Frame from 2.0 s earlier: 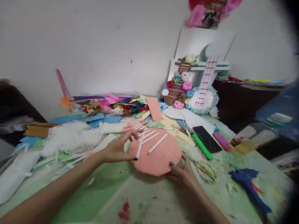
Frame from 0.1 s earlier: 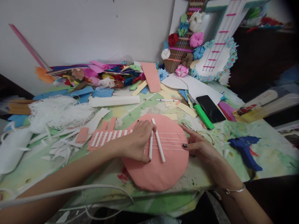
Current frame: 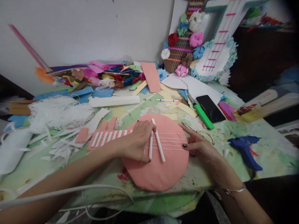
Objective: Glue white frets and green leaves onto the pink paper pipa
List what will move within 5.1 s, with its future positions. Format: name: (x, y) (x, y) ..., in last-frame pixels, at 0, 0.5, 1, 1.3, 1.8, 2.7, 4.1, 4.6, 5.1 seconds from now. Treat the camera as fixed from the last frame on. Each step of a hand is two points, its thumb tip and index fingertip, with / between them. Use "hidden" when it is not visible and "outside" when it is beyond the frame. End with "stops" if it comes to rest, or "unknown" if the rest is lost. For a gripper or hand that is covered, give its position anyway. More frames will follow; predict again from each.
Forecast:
long white paper strip: (158, 140) (158, 140) (158, 140) (158, 140) (158, 140) (158, 140) (158, 140) (158, 146) (149, 175)
blue hot glue gun: (245, 147) (245, 147) (245, 147) (245, 147) (245, 147) (245, 147) (245, 147) (244, 145) outside
left hand: (148, 158)/(157, 135) (148, 157)/(156, 135) (149, 158)/(152, 141) (150, 159)/(153, 141) (150, 145)/(152, 140) (151, 152)/(153, 131) (147, 133)/(149, 126) (159, 130)/(154, 133) (155, 135)/(151, 137)
right hand: (184, 147)/(178, 125) (184, 147)/(179, 125) (184, 147)/(179, 125) (184, 147)/(179, 125) (184, 147)/(178, 125) (185, 148)/(178, 125) (210, 142)/(208, 131) (236, 147)/(253, 146) (298, 174)/outside

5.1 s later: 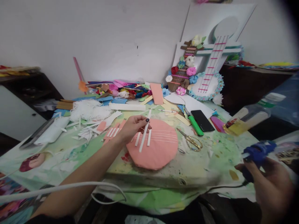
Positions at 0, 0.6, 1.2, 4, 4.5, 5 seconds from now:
long white paper strip: (145, 131) (155, 129) (159, 114) (158, 121) (158, 122) (159, 120)
blue hot glue gun: (257, 154) (175, 106) (181, 106) (177, 113) (177, 112) (173, 116)
left hand: (152, 121)/(150, 124) (163, 117)/(160, 119) (156, 114)/(154, 119) unknown
right hand: (245, 157)/(253, 156) (162, 110)/(166, 110) (171, 107)/(172, 106) (168, 113)/(171, 111) stops

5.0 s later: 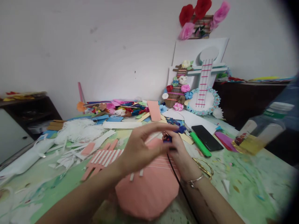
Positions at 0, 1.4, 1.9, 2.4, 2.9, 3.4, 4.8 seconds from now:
long white paper strip: (153, 138) (154, 135) (151, 143) (154, 144) (147, 135) (140, 126) (141, 127)
blue hot glue gun: (170, 133) (173, 127) (173, 127) (174, 127) (175, 125) (164, 129) (167, 129)
left hand: (163, 157)/(166, 139) (157, 138)/(153, 140) (157, 140)/(155, 139) (157, 141)/(156, 135) (151, 134)/(151, 134) (141, 128)/(143, 129) (141, 129)/(143, 130)
right hand: (165, 128)/(167, 129) (162, 127)/(165, 125) (159, 129)/(164, 127) (159, 129)/(164, 127) (163, 125)/(163, 127) (155, 135)/(158, 131) (157, 134)/(163, 136)

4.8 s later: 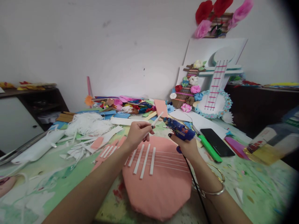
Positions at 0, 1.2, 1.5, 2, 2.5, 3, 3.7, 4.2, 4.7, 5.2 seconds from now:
blue hot glue gun: (180, 130) (185, 128) (184, 129) (186, 128) (184, 130) stops
left hand: (153, 128)/(154, 129) (155, 129)/(157, 129) (155, 129)/(156, 130) (155, 129)/(158, 129) (154, 128)/(156, 128) (152, 126)/(150, 129) (150, 128)/(151, 129) (152, 127)/(153, 128) (154, 125)/(153, 126) (151, 125)/(151, 124)
right hand: (170, 135)/(175, 137) (175, 133)/(178, 132) (174, 134)/(178, 134) (176, 133)/(180, 135) (174, 137)/(178, 137) (174, 139)/(179, 140) stops

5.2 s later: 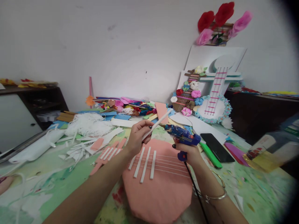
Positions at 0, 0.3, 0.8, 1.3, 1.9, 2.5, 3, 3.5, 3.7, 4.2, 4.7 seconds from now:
long white paper strip: (156, 125) (159, 125) (160, 122) (162, 122) (162, 122) (163, 122) (163, 126) (161, 135) (158, 139) (155, 148) (153, 150)
blue hot glue gun: (184, 135) (185, 134) (182, 136) (187, 134) (185, 134) (188, 134) (212, 129) (207, 130) (196, 133) (183, 140) (182, 140)
left hand: (153, 128)/(154, 127) (153, 128)/(154, 127) (155, 127)/(154, 127) (158, 127)/(156, 126) (157, 127)/(154, 127) (157, 128)/(155, 127) (156, 127)/(155, 125) (153, 123)/(154, 125) (154, 125)/(153, 128) (154, 127)/(153, 132) (154, 128)/(153, 134)
right hand: (174, 144)/(176, 142) (175, 143)/(177, 142) (172, 145)/(175, 143) (176, 143)/(177, 139) (174, 142)/(176, 139) (177, 141)/(179, 138) (199, 133)/(203, 133) (194, 132)/(196, 130) (184, 138)/(185, 135) (175, 152)/(177, 147) (174, 151)/(177, 147)

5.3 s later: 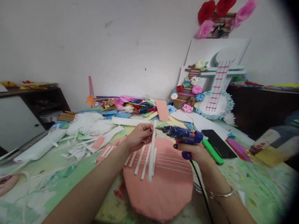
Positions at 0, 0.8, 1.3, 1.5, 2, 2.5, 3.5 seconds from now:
right hand: (174, 145)/(177, 142) (176, 142)/(179, 139) (177, 145)/(179, 141) (177, 143)/(179, 139) (177, 144)/(179, 140) (176, 148)/(178, 142) (175, 152)/(178, 147)

